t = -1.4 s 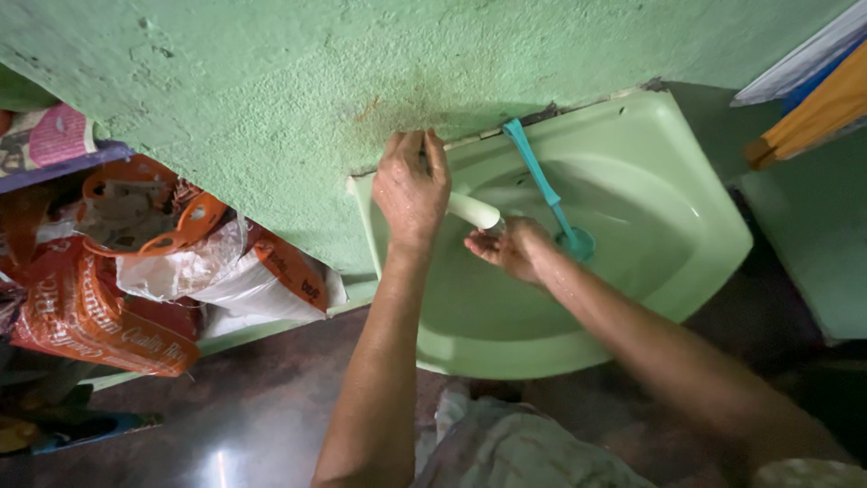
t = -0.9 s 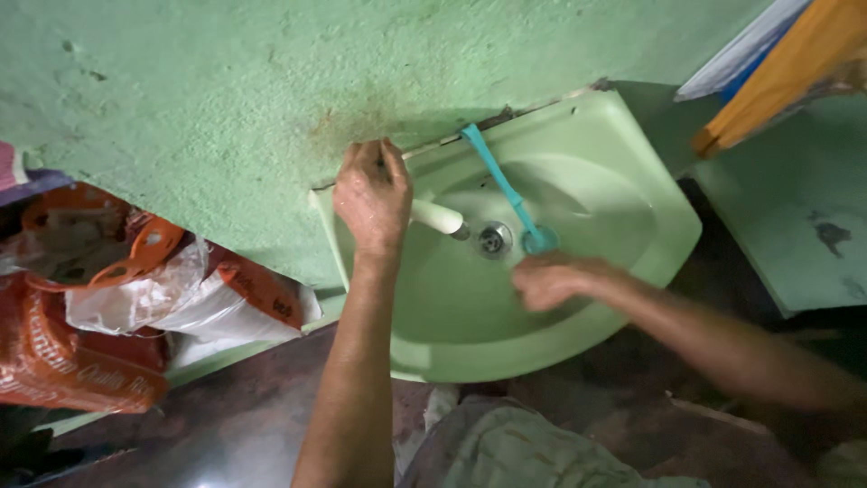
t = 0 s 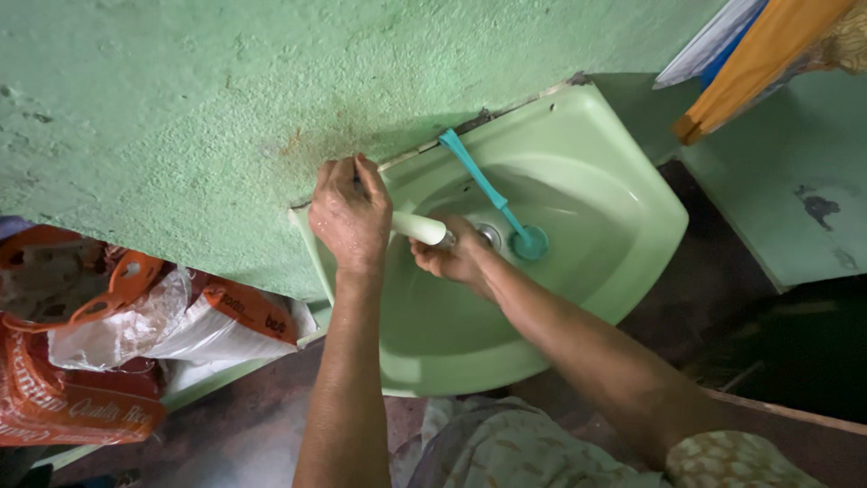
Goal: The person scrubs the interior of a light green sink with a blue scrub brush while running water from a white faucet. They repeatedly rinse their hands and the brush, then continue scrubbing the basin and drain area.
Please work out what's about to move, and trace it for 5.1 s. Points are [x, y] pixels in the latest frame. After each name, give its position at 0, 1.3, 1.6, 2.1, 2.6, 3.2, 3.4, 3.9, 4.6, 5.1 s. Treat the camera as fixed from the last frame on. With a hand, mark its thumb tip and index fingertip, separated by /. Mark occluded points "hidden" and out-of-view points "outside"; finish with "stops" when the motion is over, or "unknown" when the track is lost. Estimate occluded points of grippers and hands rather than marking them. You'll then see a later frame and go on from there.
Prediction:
blue scrub brush: [496, 199] [496, 199] [496, 199] [496, 199] [480, 188] [508, 204] [526, 210] [505, 257] stops
left hand: [359, 157]/[361, 173] [354, 159]/[355, 174] [354, 157]/[355, 174] [354, 158]/[356, 172] [341, 153]/[346, 160] [335, 138]/[360, 173] [308, 178]/[326, 163] [322, 134]/[356, 171] [339, 139]/[358, 171] [334, 154]/[343, 167]
right hand: [427, 219]/[413, 230] [423, 220]/[413, 227] [424, 231]/[415, 243] [544, 146]/[535, 149] [489, 219]/[487, 212] [521, 186]/[527, 190] [548, 213]/[535, 205] [536, 256]/[514, 240] [527, 269]/[501, 251] [534, 278]/[504, 253]

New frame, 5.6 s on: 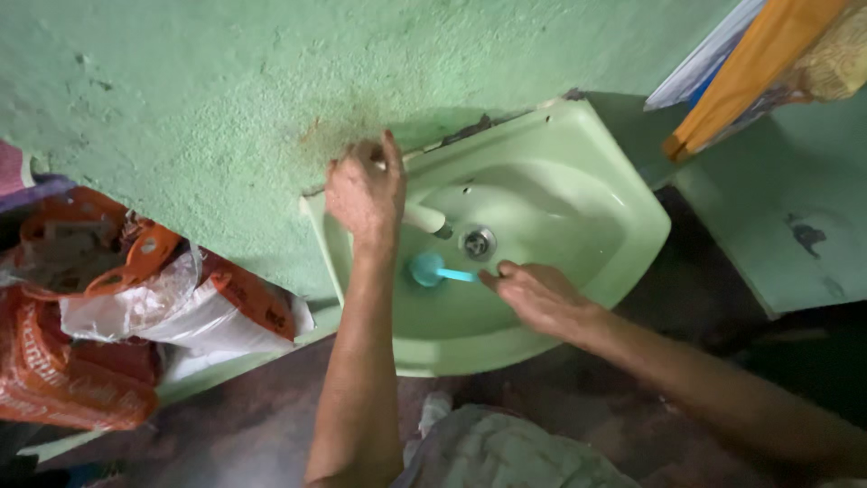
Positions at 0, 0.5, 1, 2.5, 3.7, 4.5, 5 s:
blue scrub brush: [473, 278] [512, 241] [520, 239] [514, 259] [513, 267] [499, 268] [514, 263]
white faucet knob: [378, 165] hidden hidden [360, 178] stops
left hand: [383, 135]/[378, 154] [375, 141]/[374, 158] [375, 138]/[374, 156] [469, 211]/[457, 183] [464, 209]/[456, 196] stops
right hand: [529, 286]/[499, 266] [536, 264]/[530, 253] [542, 263]/[541, 253] [562, 269]/[536, 253] [540, 263]/[520, 255] [541, 280]/[517, 265] [555, 281]/[539, 268]

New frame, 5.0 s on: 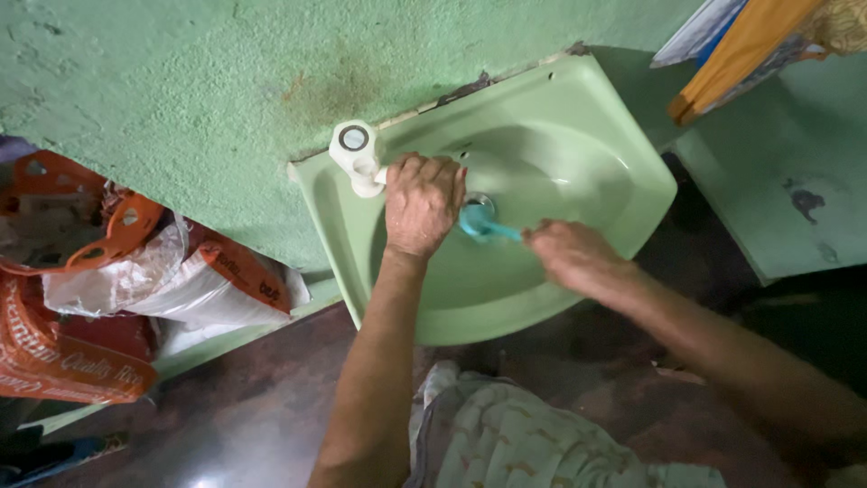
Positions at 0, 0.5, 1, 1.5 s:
blue scrub brush: [516, 235] [537, 222] [530, 207] [554, 200]
right hand: [559, 252]/[542, 239] [568, 240]/[554, 230] [567, 228]/[546, 210] [581, 219]/[571, 207]

